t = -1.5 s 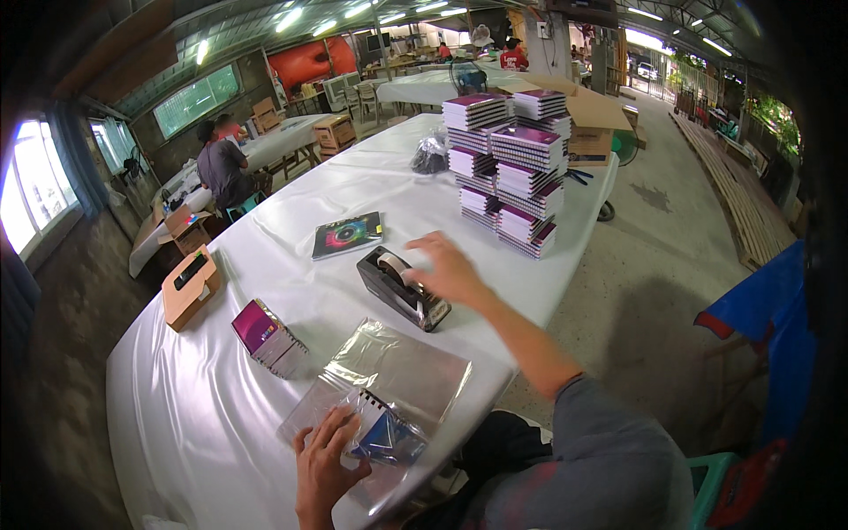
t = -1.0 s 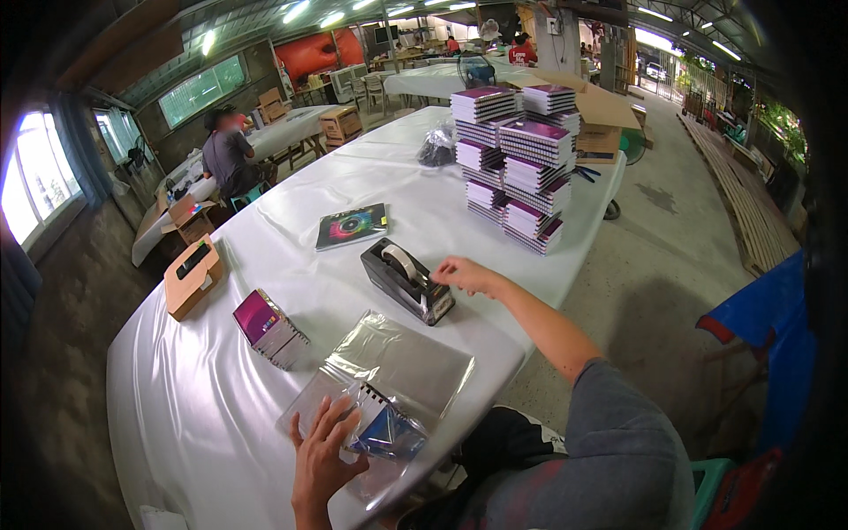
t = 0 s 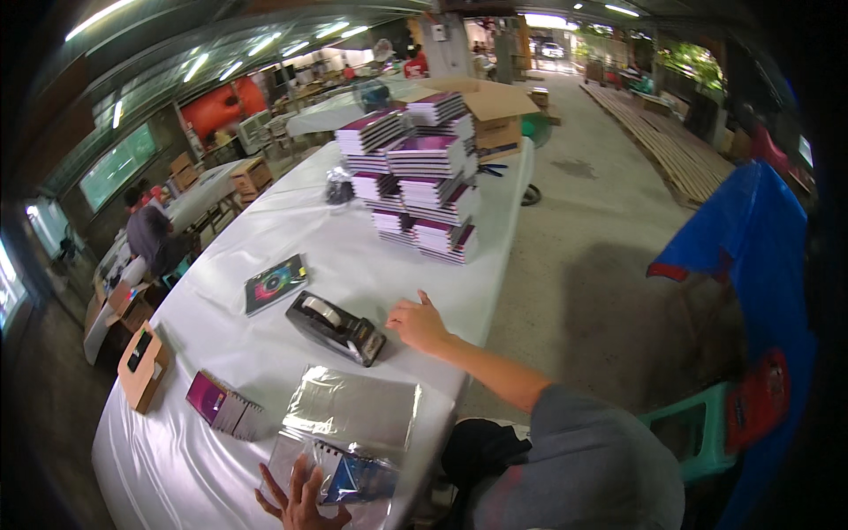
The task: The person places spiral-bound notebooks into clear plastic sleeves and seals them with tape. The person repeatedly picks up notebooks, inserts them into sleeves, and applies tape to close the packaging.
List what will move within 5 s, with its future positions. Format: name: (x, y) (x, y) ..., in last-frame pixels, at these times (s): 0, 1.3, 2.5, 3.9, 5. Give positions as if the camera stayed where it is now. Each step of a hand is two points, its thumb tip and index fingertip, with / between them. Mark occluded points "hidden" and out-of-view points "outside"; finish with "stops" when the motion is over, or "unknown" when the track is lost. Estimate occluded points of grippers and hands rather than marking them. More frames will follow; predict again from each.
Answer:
left hand: (337, 508)/(320, 472) (358, 512)/(333, 469) (350, 482)/(337, 480) (314, 473)/(298, 471) (323, 467)/(284, 451)
right hand: (389, 321)/(390, 316) (346, 476)/(339, 486) (359, 468)/(322, 449) (314, 472)/(278, 427) (283, 454)/(269, 455)

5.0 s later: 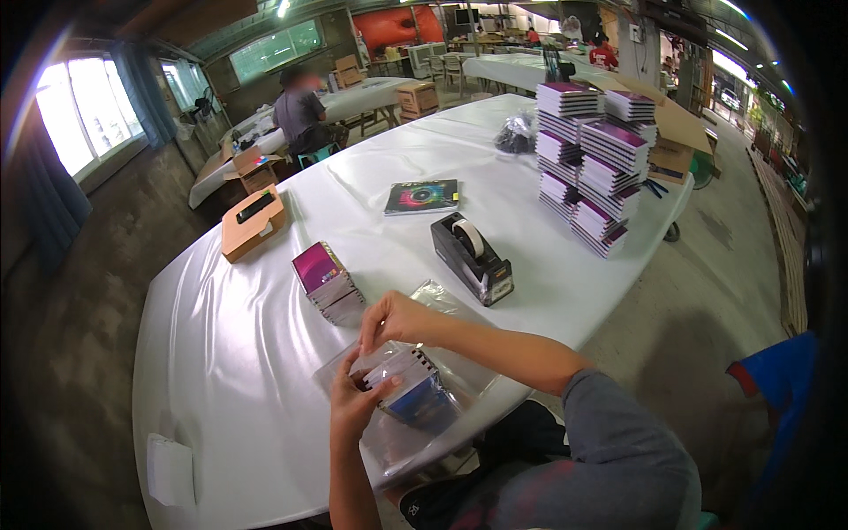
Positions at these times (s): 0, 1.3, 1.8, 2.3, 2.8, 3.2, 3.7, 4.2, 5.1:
left hand: (399, 379)/(366, 349) (383, 376)/(378, 373) (401, 400)/(372, 361) (408, 397)/(402, 381) (409, 395)/(402, 379) (407, 397)/(402, 379) (409, 399)/(390, 369) (404, 399)/(384, 366) (424, 403)/(390, 359)
right hand: (370, 350)/(356, 346) (396, 373)/(396, 367) (409, 393)/(407, 387) (495, 264)/(503, 264) (501, 252)/(496, 260) (512, 286)/(508, 283) (450, 351)/(448, 373) (401, 379)/(400, 400) (429, 402)/(441, 413)

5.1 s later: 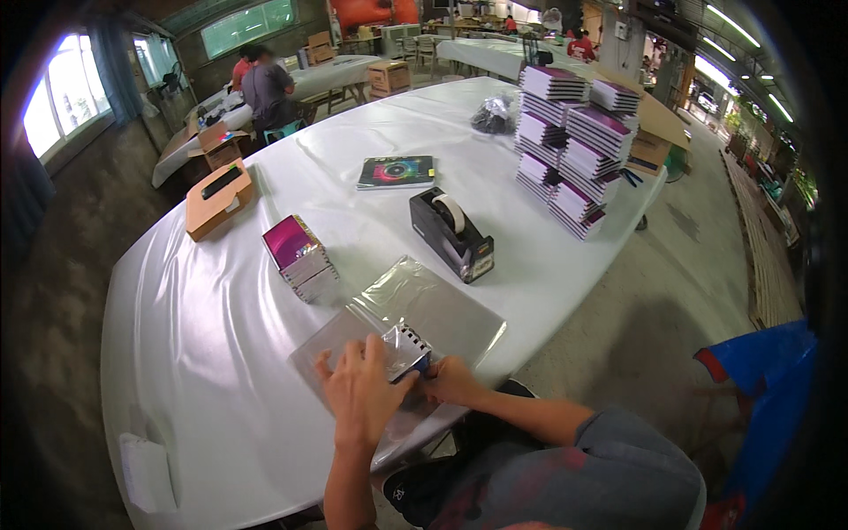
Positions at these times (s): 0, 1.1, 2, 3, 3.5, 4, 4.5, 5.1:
plastic-wrapped bundle of spiral notebooks: (404, 360) (287, 229) stops
bundle of spiral notebooks with blue back cover: (600, 131) (600, 131) (600, 131) (600, 131) (600, 131) (602, 132) (589, 155) (410, 367)
left hand: (412, 384)/(375, 338) (316, 250)/(281, 228) (286, 263)/(268, 252) (251, 269)/(203, 276) (440, 363)/(414, 315) (381, 413)/(334, 400) (388, 415)/(332, 396) (428, 376)/(375, 350)
right hand: (413, 382)/(425, 394) (418, 412)/(434, 413) (295, 231)/(302, 210) (467, 229)/(485, 174) (621, 168)/(617, 126) (622, 159)/(617, 131) (592, 203)/(602, 151) (421, 371)/(351, 346)

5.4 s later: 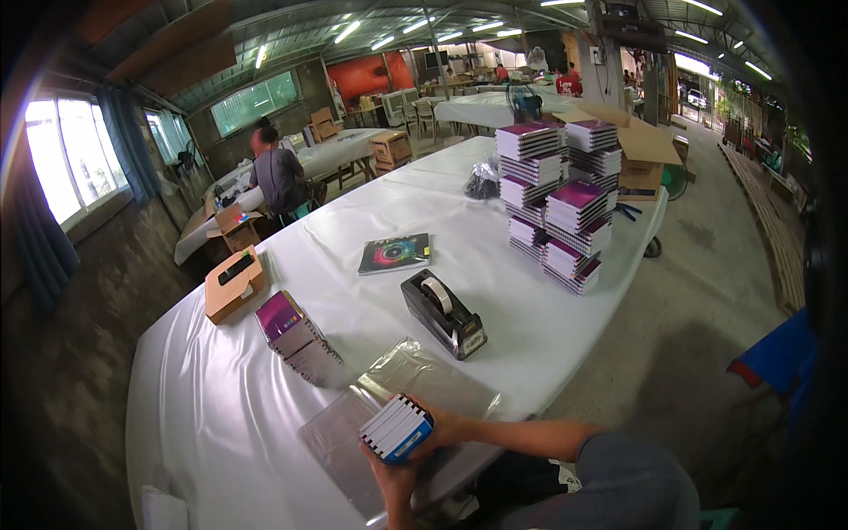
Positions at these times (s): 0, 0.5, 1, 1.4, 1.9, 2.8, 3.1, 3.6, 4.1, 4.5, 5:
bundle of spiral notebooks with blue back cover: (398, 429) (391, 433) (394, 422) (392, 423) (393, 423) (396, 422) (394, 422) (393, 422) (383, 418) (382, 420) (374, 415)
clear plastic sleeve: (364, 450) (364, 450) (364, 450) (364, 450) (364, 450) (369, 447) (367, 448) (365, 452) (347, 466) (348, 452) (373, 438)
left hand: (423, 444)/(378, 429) (415, 448)/(371, 432) (394, 465)/(349, 457) unknown
right hand: (410, 456)/(391, 395) (401, 461)/(389, 410) (383, 430)/(391, 422) (380, 432)/(391, 425) (383, 431)/(392, 425) (386, 430)/(393, 421) (384, 431)/(394, 421) (385, 429)/(385, 418) (373, 421)/(376, 413) (371, 426)/(375, 415) (373, 422)/(391, 379)

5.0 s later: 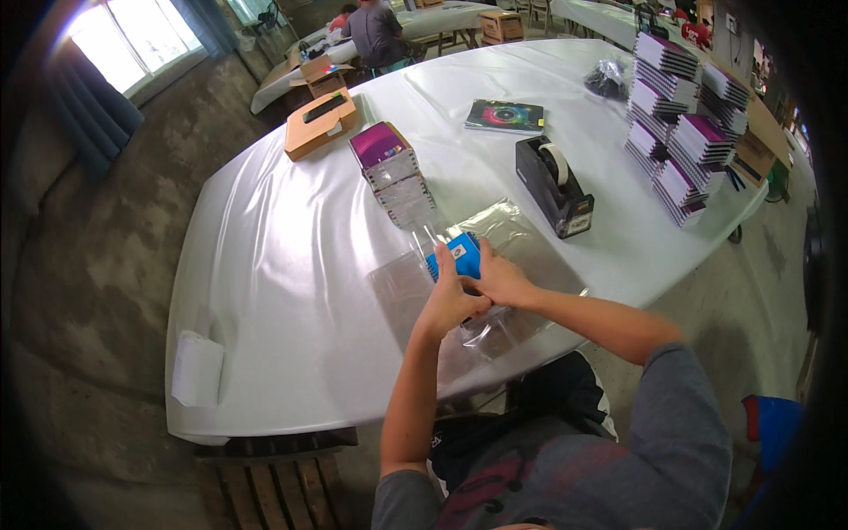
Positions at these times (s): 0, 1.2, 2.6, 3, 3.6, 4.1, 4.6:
clear plastic sleeve: (470, 291) (482, 286) (499, 279) (470, 289) stops
left hand: (482, 301)/(433, 247) (463, 295)/(458, 271) (457, 299)/(450, 267) (460, 293)/(476, 251) (457, 299)/(457, 257) (458, 310)/(432, 272) (478, 307)/(449, 264)
right hand: (454, 280)/(481, 239) (463, 275)/(482, 240) (528, 254)/(539, 220) (471, 299)/(456, 269) (484, 271)/(428, 262) (472, 289)/(466, 278) (469, 286)/(463, 276)

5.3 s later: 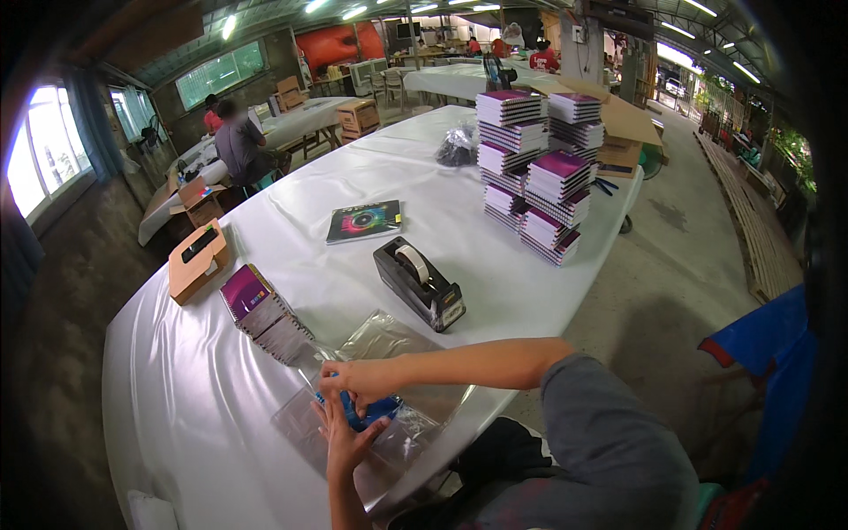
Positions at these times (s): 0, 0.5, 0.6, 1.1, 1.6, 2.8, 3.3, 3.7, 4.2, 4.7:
left hand: (383, 420)/(338, 387) (357, 412)/(343, 394) (359, 416)/(342, 393) (362, 415)/(339, 388) stops
right hand: (365, 412)/(323, 400) (362, 416)/(292, 385) (365, 421)/(297, 392) (471, 347)/(465, 318) (439, 282)/(443, 287) (458, 286)/(453, 287) (460, 301)/(456, 299) (466, 295)/(465, 295) (464, 313)/(461, 310) (347, 406)/(311, 356)

